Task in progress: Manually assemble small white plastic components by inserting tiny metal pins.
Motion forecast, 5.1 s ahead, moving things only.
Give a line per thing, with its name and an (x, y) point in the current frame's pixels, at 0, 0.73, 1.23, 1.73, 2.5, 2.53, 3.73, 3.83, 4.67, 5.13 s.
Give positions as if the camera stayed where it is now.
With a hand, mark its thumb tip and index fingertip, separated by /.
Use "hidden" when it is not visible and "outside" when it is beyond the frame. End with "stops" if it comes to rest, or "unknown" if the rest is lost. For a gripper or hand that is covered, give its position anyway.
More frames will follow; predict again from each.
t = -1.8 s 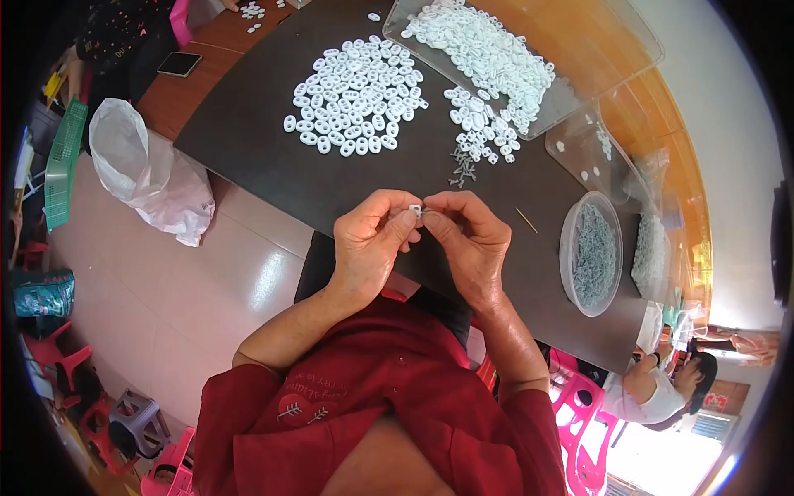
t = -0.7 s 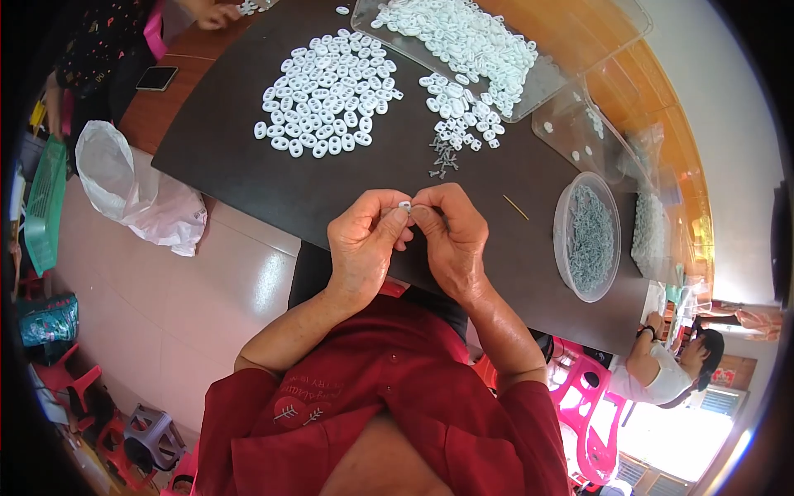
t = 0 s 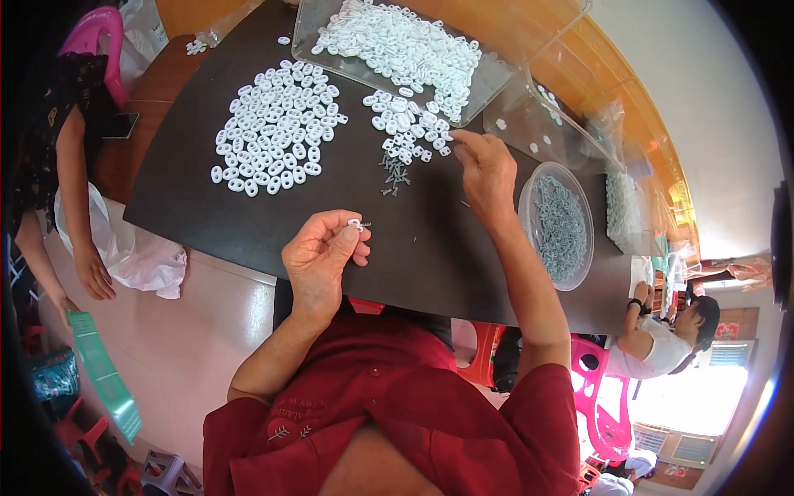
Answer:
small white plastic insert: (355, 224) (355, 230) (372, 220) (369, 224) (376, 233) (376, 233) (380, 240) (380, 240) (380, 235) (382, 231)
tiny grey metal pin: (367, 224) (368, 231) (385, 219) (380, 222) (388, 232) (388, 232) (390, 239) (390, 239) (390, 231) (392, 226)
white oval two-hole plastic shell: (449, 135) (414, 143) (393, 226) (390, 236) (399, 239) (398, 239) (400, 233) (399, 233) (416, 220) hidden
left hand: (354, 227)/(358, 218) (352, 232)/(357, 221) (369, 221)/(374, 214) (366, 225)/(371, 218) (373, 233)/(380, 228) (373, 233)/(380, 228) (384, 247)/(383, 230) (384, 248)/(383, 231) (379, 241)/(381, 224) (382, 236)/(385, 219)
right hand: (459, 148)/(456, 136) (415, 151)/(418, 140) (401, 227)/(398, 211) (404, 243)/(401, 231) (407, 237)/(403, 224) (407, 238)/(403, 224) (409, 231)/(402, 219) (409, 232)/(401, 219) (429, 216)/(426, 207) (409, 226)/(402, 216)

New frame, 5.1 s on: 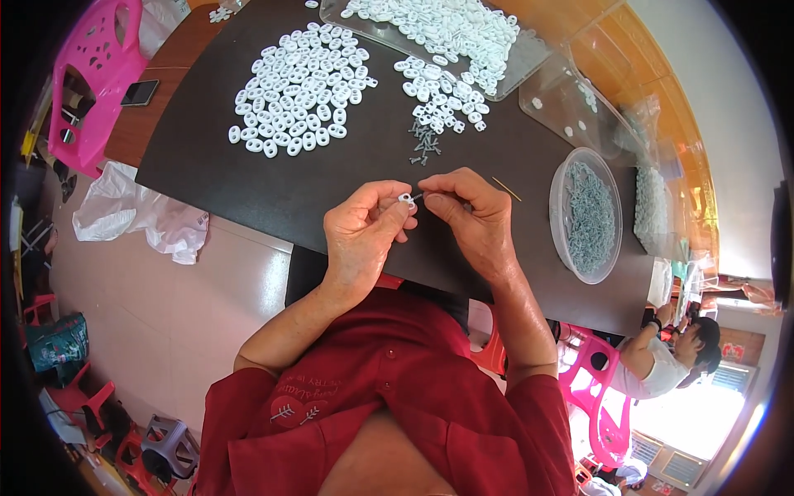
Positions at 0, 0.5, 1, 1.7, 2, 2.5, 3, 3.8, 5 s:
small white plastic insert: (406, 200) (405, 200) (403, 202) (408, 217) (408, 228) (408, 215) (400, 224) (393, 198) (415, 210)
white oval two-hole plastic shell: hidden hidden hidden (443, 191) (443, 191) (443, 191) (443, 191) (447, 197) (426, 197)
left hand: (405, 205)/(409, 188) (404, 206)/(406, 192) (403, 208)/(400, 189) (401, 219)/(400, 211) (403, 226)/(403, 218) (405, 221)/(402, 202) (399, 227)/(402, 211) (392, 204)/(398, 182) (408, 207)/(412, 198)
right hand: (434, 197)/(428, 186) (420, 200)/(419, 197) (419, 207)/(415, 202) (418, 220)/(423, 212) (416, 226)/(422, 222) (427, 219)/(429, 215) (416, 225)/(415, 224) (451, 199)/(451, 188) (436, 204)/(435, 192)

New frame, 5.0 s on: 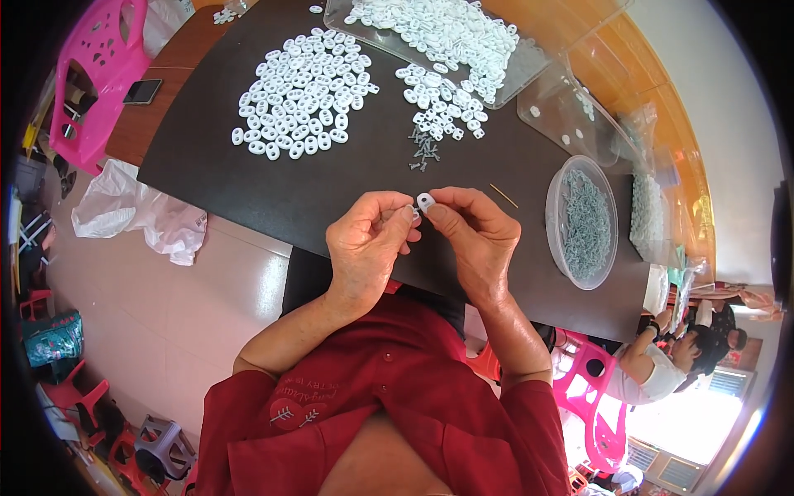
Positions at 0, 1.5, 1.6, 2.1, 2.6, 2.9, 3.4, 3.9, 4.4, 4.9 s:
small white plastic insert: (414, 215) (447, 245) (452, 248) (463, 259) (473, 264) (493, 257) (523, 248) (497, 253) hidden hidden
white oval two-hole plastic shell: (426, 202) (450, 232) (454, 235) (463, 246) (474, 253) (493, 247) (523, 238) (500, 245) (463, 270) (483, 252)
left hand: (408, 211)/(412, 203) (441, 239)/(448, 213) (446, 241)/(454, 216) (452, 257)/(459, 230) (468, 264)/(474, 238) (487, 255)/(492, 233) (516, 245)/(516, 221) (495, 249)/(499, 229) (454, 267)/(457, 251) (457, 266)/(461, 230)
right hand: (436, 209)/(434, 197) (460, 243)/(460, 222) (466, 245)/(464, 225) (461, 260)/(471, 239) (464, 267)/(482, 241) (481, 261)/(501, 234) (511, 248)/(534, 224) (484, 251)/(511, 234) (451, 267)/(477, 257) (491, 259)/(500, 250)

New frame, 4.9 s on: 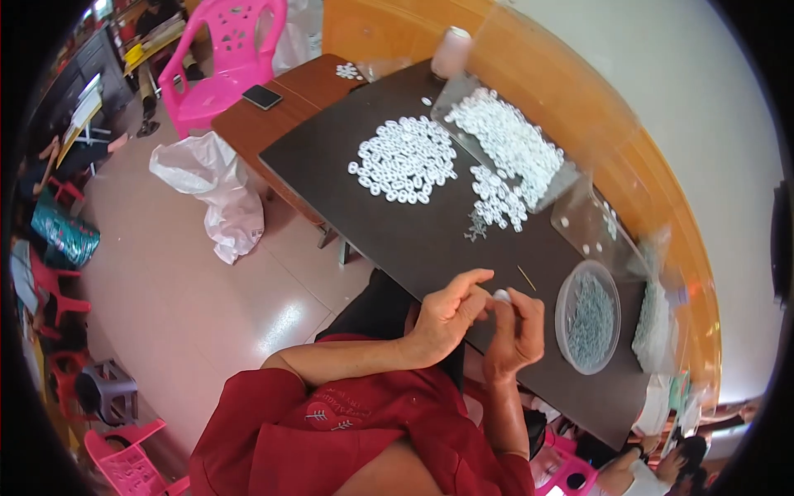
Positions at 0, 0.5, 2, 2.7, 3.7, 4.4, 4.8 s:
white oval two-hole plastic shell: (501, 296) (639, 251) hidden hidden hidden hidden hidden
small white plastic insert: hidden hidden (501, 250) (496, 256) (467, 220) (439, 221) (453, 228)
left hand: (481, 297)/(489, 275) (444, 263)/(453, 253) (452, 238)/(461, 230) (451, 224)/(460, 222) (464, 224)/(469, 211) (436, 216)/(440, 216) (449, 225)/(453, 228)
right hand: (506, 304)/(514, 294) (640, 255)/(645, 252) (506, 249)/(508, 244) (501, 259)/(501, 253) (476, 224)/(478, 217) (473, 237)/(469, 234) (470, 244)/(475, 238)

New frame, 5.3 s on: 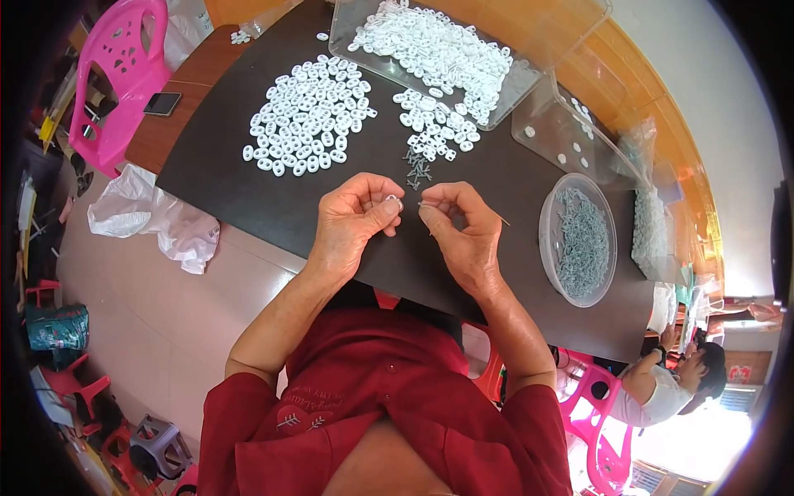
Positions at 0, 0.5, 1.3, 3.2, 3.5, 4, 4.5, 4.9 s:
small white plastic insert: (392, 200) (395, 205) (405, 219) (391, 211) (398, 211) (390, 202) stops
tiny grey metal pin: (421, 203) (417, 210) (412, 222) hidden hidden (400, 203) stops
white oval two-hole plastic shell: hidden hidden hidden hidden hidden hidden (421, 123) (435, 131)
left hand: (396, 200)/(397, 192) (397, 206)/(401, 193) (404, 219)/(408, 217) (390, 211)/(396, 204) (397, 212)/(402, 205) (386, 205)/(392, 198) stops
right hand: (425, 211)/(429, 198) (424, 218)/(427, 204) (420, 227)/(422, 213) (406, 215)/(406, 215) (412, 211)/(412, 211) (458, 158)/(455, 146) (424, 127)/(424, 120) (434, 143)/(438, 138)

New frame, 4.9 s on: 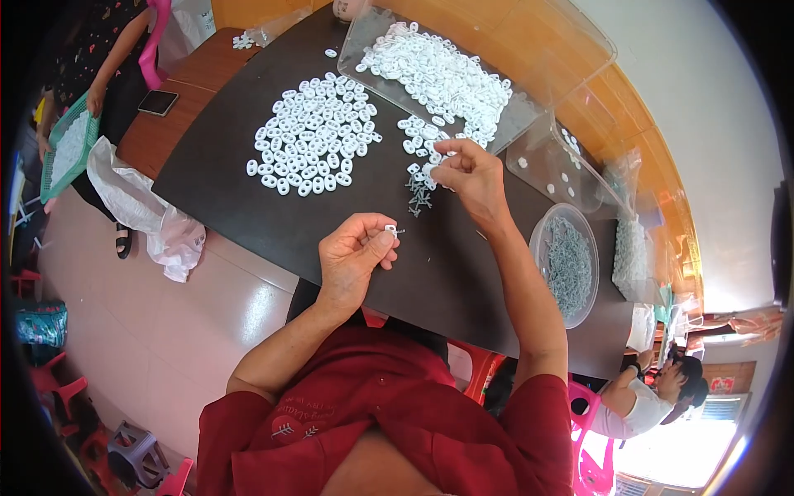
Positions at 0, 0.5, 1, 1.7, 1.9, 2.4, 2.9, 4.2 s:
white oval two-hole plastic shell: (437, 159) (416, 226) (412, 234) (408, 239) (409, 237) (410, 234) (402, 236) (403, 238)
right hand: (435, 171)/(439, 166) (426, 228)/(419, 220) (426, 235)/(420, 225) (421, 231)/(411, 232) (417, 238)/(412, 230) (419, 236)/(413, 222) (411, 236)/(406, 222) (419, 241)/(411, 232)

